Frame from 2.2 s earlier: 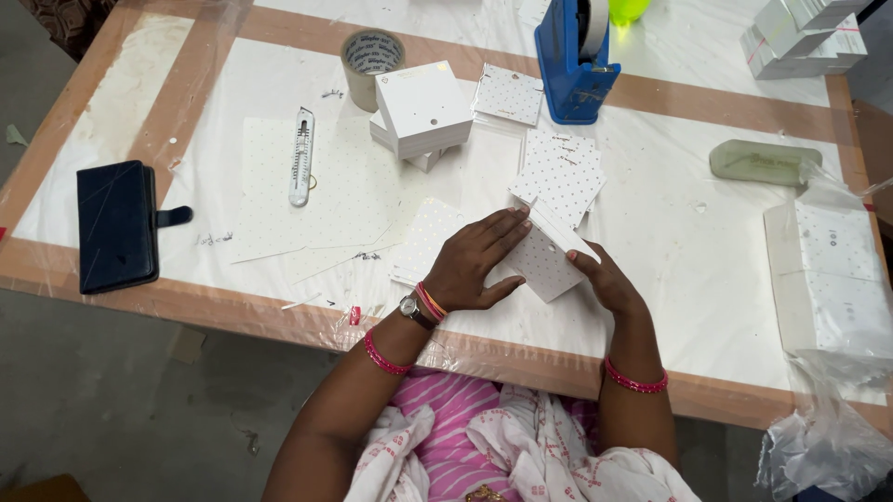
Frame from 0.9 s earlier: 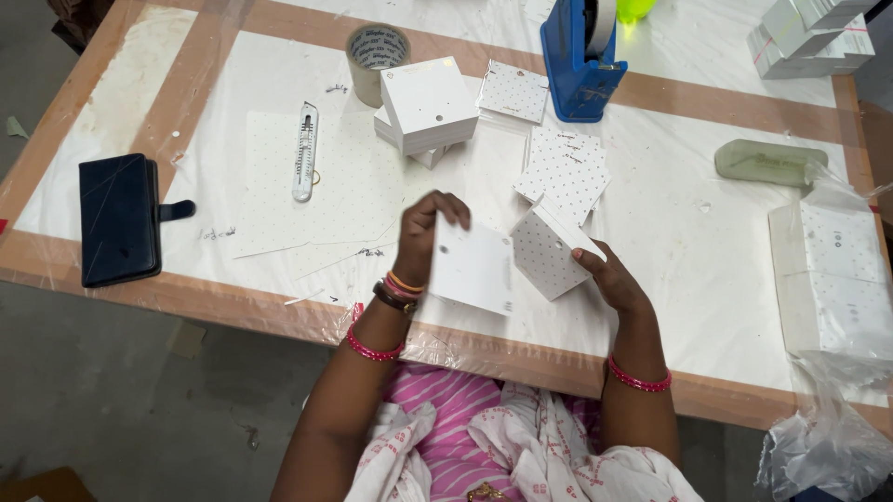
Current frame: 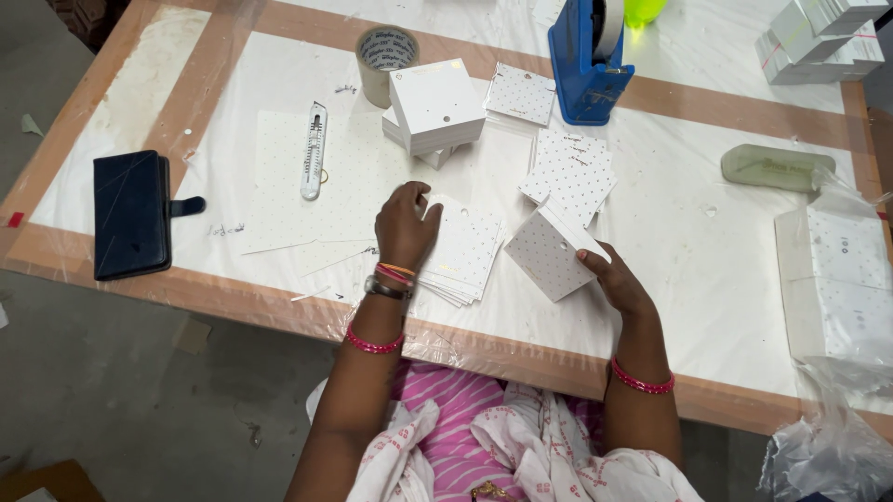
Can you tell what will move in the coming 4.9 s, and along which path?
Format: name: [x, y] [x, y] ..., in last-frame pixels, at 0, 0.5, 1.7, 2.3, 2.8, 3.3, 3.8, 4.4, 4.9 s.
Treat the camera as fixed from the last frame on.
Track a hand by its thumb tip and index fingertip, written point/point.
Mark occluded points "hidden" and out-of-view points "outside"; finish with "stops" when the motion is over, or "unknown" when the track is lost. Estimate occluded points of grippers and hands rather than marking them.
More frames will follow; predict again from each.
white dotted card: [548, 257] [550, 259] [533, 291] [467, 237] [464, 246] [452, 244] stops
left hand: [442, 208]/[430, 197] [528, 265]/[532, 208] [506, 263]/[517, 258] [430, 199]/[431, 202] [440, 214]/[425, 206] [461, 212]/[447, 180] [536, 279]/[538, 214] [538, 281]/[542, 217] [485, 358]/[481, 360]

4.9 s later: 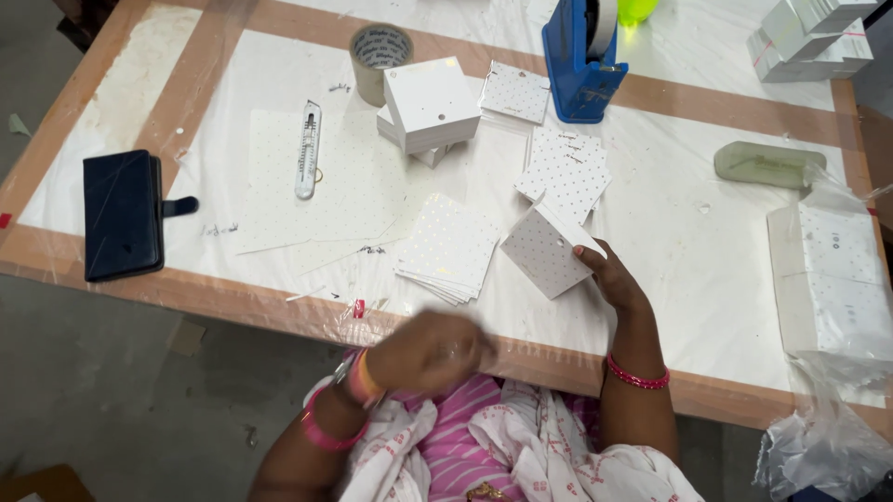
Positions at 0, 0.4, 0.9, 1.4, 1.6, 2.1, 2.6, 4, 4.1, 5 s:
left hand: [478, 358]/[474, 360] [403, 368]/[400, 361] [418, 348]/[414, 340] [378, 362]/[375, 349] [380, 364]/[377, 349] [382, 364]/[378, 346] [413, 337]/[410, 322] [388, 309]/[381, 310] [390, 314]/[381, 311] [406, 333]/[393, 318]
right hand: [579, 251]/[576, 240] [577, 248]/[569, 237] [579, 245]/[566, 236] [576, 241]/[571, 231] [576, 240]/[575, 230] [575, 238]/[564, 228] [577, 234]/[561, 223] [583, 235]/[566, 226] stops

